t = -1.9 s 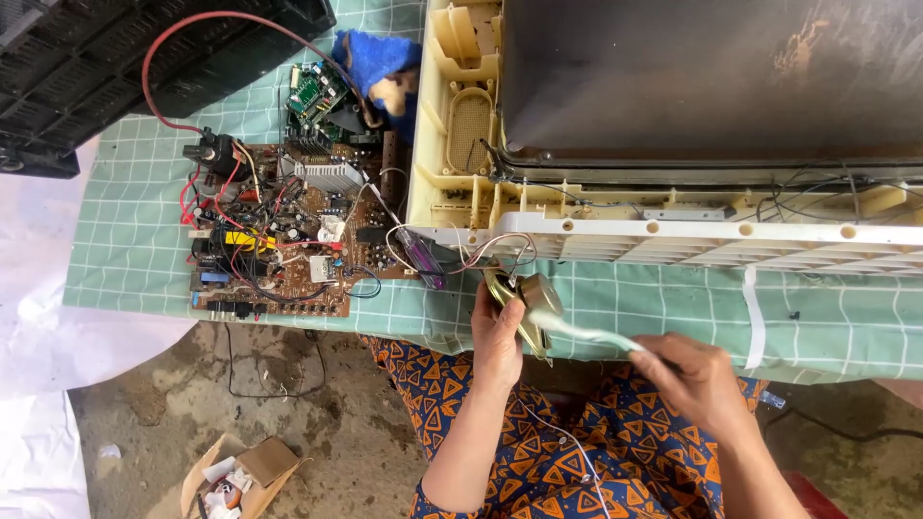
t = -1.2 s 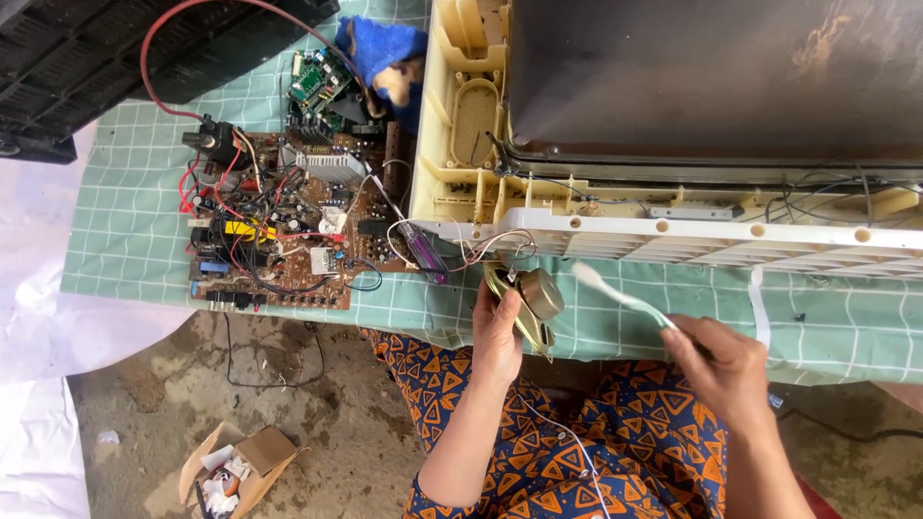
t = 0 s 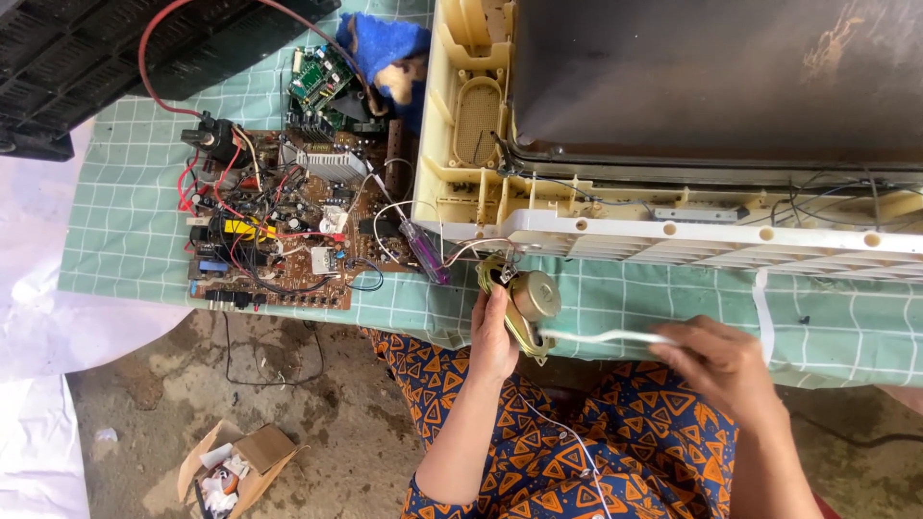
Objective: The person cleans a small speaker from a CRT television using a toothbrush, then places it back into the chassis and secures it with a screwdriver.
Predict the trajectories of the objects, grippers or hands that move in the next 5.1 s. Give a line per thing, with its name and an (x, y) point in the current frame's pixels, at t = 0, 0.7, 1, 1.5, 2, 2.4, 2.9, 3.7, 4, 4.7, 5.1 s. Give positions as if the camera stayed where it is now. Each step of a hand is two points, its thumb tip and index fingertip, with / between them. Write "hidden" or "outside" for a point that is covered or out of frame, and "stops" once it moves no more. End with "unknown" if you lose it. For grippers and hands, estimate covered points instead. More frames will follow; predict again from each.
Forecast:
small oval metal speaker: (521, 304) (517, 305) (513, 303) (514, 305) (518, 308) (507, 315) (511, 315) (506, 317) (508, 316) (511, 319) (515, 321)
white and green toothbrush: (613, 336) (599, 337) (597, 343) (603, 338) (629, 313) (593, 360) (605, 326) (590, 325) (590, 325) (599, 305) (602, 303)
left hand: (495, 293)/(503, 272) (485, 286)/(507, 274) (479, 283)/(514, 267) (479, 278)/(526, 271) (482, 277)/(535, 267) (477, 282)/(525, 271) (483, 281)/(518, 269) (475, 284)/(532, 286) (479, 285)/(528, 278) (486, 284)/(534, 282) (489, 286)/(537, 274)
right hand: (659, 346)/(654, 333) (645, 346)/(641, 334) (643, 354)/(637, 341) (646, 350)/(643, 337) (679, 329)/(678, 318) (637, 372)/(629, 359) (647, 347)/(641, 339) (630, 346)/(626, 333) (632, 346)/(628, 340) (641, 334)/(637, 322) (644, 337)/(640, 321)

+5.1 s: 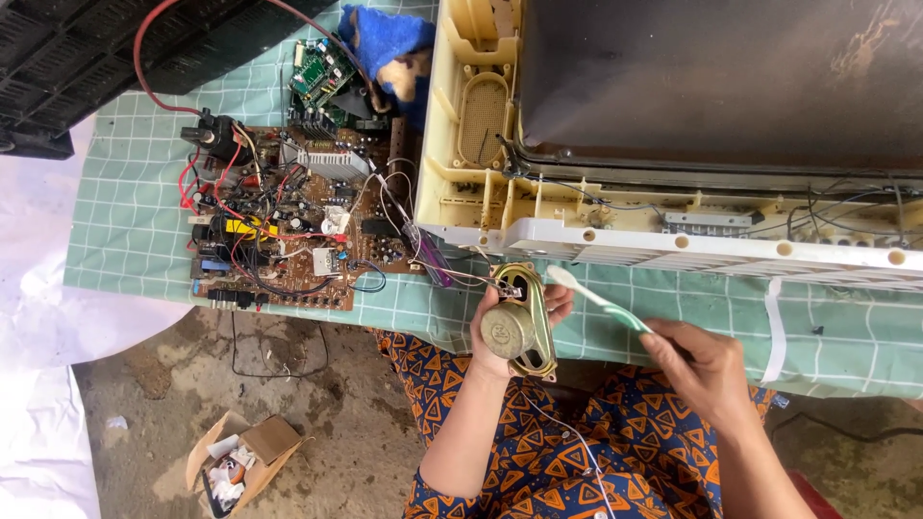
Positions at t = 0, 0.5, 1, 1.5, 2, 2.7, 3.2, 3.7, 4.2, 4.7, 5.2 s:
small oval metal speaker: (516, 323) (517, 324) (526, 326) (533, 324) (538, 323) (540, 320) (539, 319) (541, 318) (540, 319) (553, 326) (567, 323)
white and green toothbrush: (606, 304) (601, 319) (601, 325) (613, 310) (601, 330) (630, 305) (608, 344) (628, 317) (626, 326) (625, 350) (659, 319)
left hand: (491, 287)/(539, 275) (494, 290)/(535, 280) (503, 293)/(563, 295) (507, 294)/(554, 286) (517, 292)/(563, 299) (509, 286)/(552, 272) (508, 286)/(555, 283) (509, 287)/(552, 282) (508, 287)/(553, 288) (525, 300)/(548, 265) (549, 308)/(544, 271)
right hand: (648, 339)/(644, 323) (641, 347)/(636, 338) (646, 357)/(638, 337) (655, 341)/(649, 323) (647, 355)/(638, 337) (681, 334)/(675, 318) (662, 362)/(652, 355) (675, 343)/(666, 332) (676, 352)/(668, 342) (675, 374)/(668, 354) (711, 355)/(709, 340)

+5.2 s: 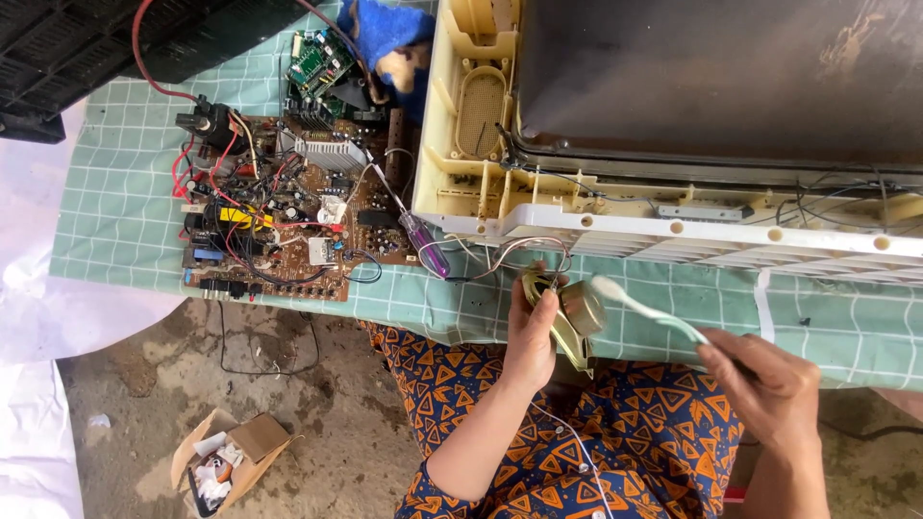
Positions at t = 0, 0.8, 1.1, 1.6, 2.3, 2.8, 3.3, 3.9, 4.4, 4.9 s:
small oval metal speaker: (565, 316) (555, 308) (553, 313) (545, 314) (539, 317) stops
white and green toothbrush: (656, 314) (635, 342) (646, 339) (623, 345) (627, 343) (647, 307) (635, 310) (618, 330) (602, 345) (613, 323)
left hand: (548, 301)/(543, 265) (522, 289)/(532, 280) (515, 283)/(544, 270) (498, 278)/(542, 263) (495, 277)/(544, 265) (497, 276)/(546, 265) (499, 276)/(542, 254) (470, 293)/(546, 270) (496, 302)/(553, 285) (500, 304)/(537, 281)
right hand: (707, 350)/(705, 335) (687, 366)/(681, 355) (694, 362)/(691, 344) (672, 359)/(665, 344) (673, 358)/(667, 345) (694, 336)/(695, 324) (682, 343)/(676, 330) (665, 360)/(662, 344) (646, 372)/(635, 355) (659, 359)/(651, 344)

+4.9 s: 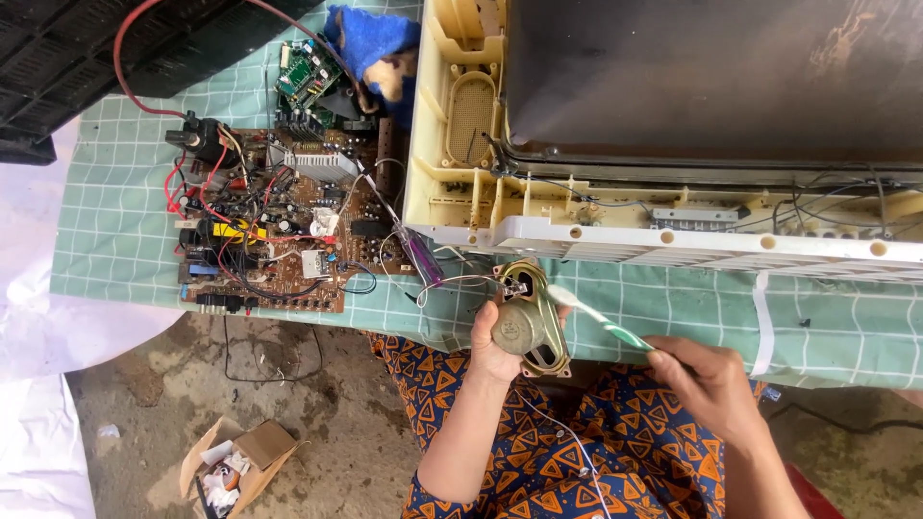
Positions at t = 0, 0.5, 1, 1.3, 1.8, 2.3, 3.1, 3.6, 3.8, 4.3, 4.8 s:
white and green toothbrush: (606, 323) (591, 344) (605, 324) (603, 330) (583, 351) (601, 335) (616, 346) (587, 311) (597, 323) (595, 311) (605, 334)
right hand: (652, 358)/(644, 342) (640, 369)/(626, 360) (655, 358)/(642, 346) (652, 361)/(638, 347) (632, 362)/(618, 349) (651, 355)/(641, 343) (665, 373)/(655, 359) (626, 348)/(626, 331) (641, 359)/(635, 346) (637, 345)/(635, 335) (649, 366)/(641, 353)

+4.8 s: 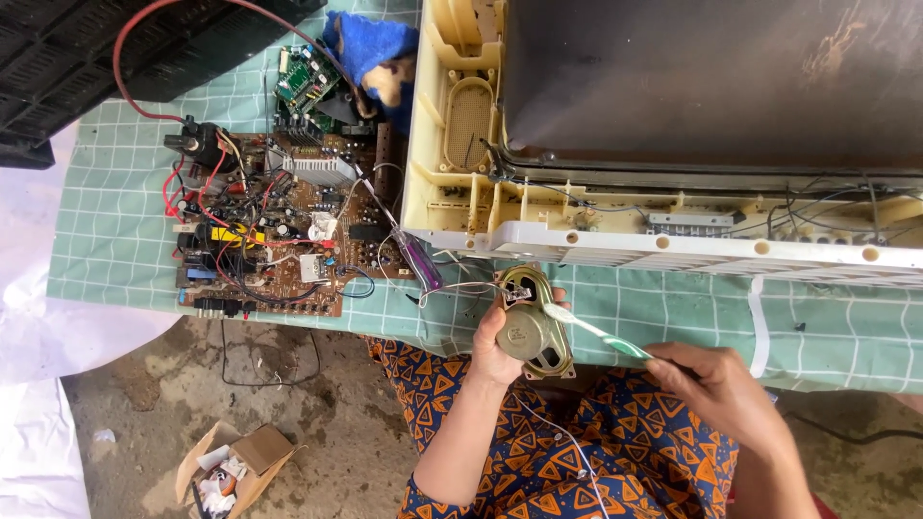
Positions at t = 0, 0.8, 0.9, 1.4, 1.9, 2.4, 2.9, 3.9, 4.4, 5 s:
small oval metal speaker: (532, 326) (539, 328) (540, 327) (539, 327) (542, 326) (541, 328) (543, 329) (542, 329) (546, 326) (563, 327)
white and green toothbrush: (606, 337) (603, 318) (601, 311) (605, 321) (621, 310) (619, 320) (625, 325) (619, 341) (616, 353) (636, 330)
left hand: (503, 314)/(534, 272) (516, 321)/(540, 282) (517, 321)/(543, 281) (517, 324)/(538, 284) (516, 324)/(542, 284) (518, 325)/(541, 289) (521, 326)/(546, 290) (520, 329)/(545, 285) (524, 328)/(551, 286) (548, 329)/(553, 277)
right hand: (650, 370)/(642, 356) (647, 350)/(643, 339) (644, 345)/(640, 331) (653, 353)/(649, 342) (668, 342)/(662, 326) (668, 348)/(660, 338) (677, 356)/(665, 348) (677, 377)/(652, 357) (674, 385)/(650, 365) (687, 374)/(671, 344)

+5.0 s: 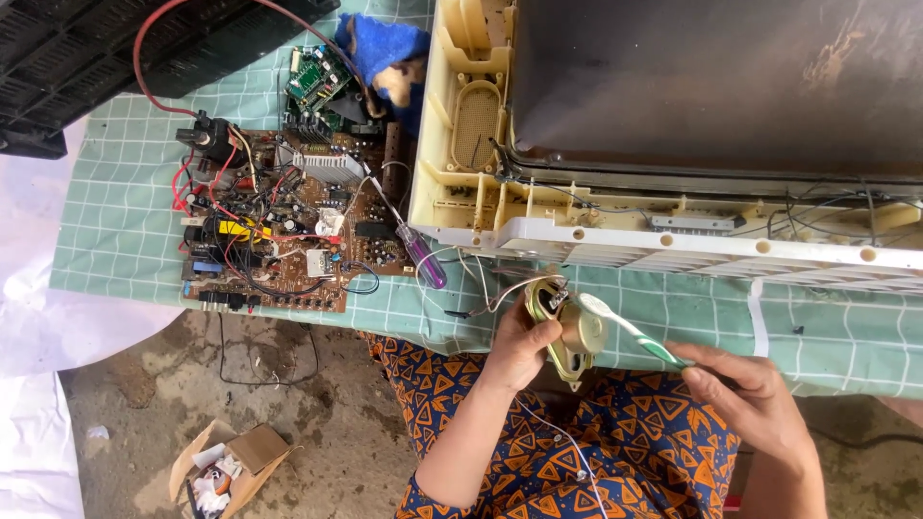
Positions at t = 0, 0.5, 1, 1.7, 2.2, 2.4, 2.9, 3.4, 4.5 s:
small oval metal speaker: (567, 332) (576, 331) (559, 319) (555, 323) (551, 319) (553, 311) (555, 314) (546, 325) (543, 330)
white and green toothbrush: (639, 336) (636, 347) (653, 330) (641, 348) (643, 322) (638, 323) (640, 327) (636, 316) (615, 326)
left hand: (551, 333)/(557, 282) (580, 347)/(561, 284) (545, 318)/(539, 277) (529, 306)/(543, 290) (524, 300)/(551, 278) (522, 293)/(554, 270) (524, 292)/(555, 279) (520, 297)/(551, 282) (520, 296)/(555, 273)
right hand: (689, 380)/(674, 350) (697, 387)/(683, 365) (709, 374)/(697, 350) (691, 371)/(681, 349) (693, 348)/(681, 328) (689, 343)/(678, 330) (694, 347)/(680, 331) (691, 344)/(682, 331) (672, 355)/(659, 341)

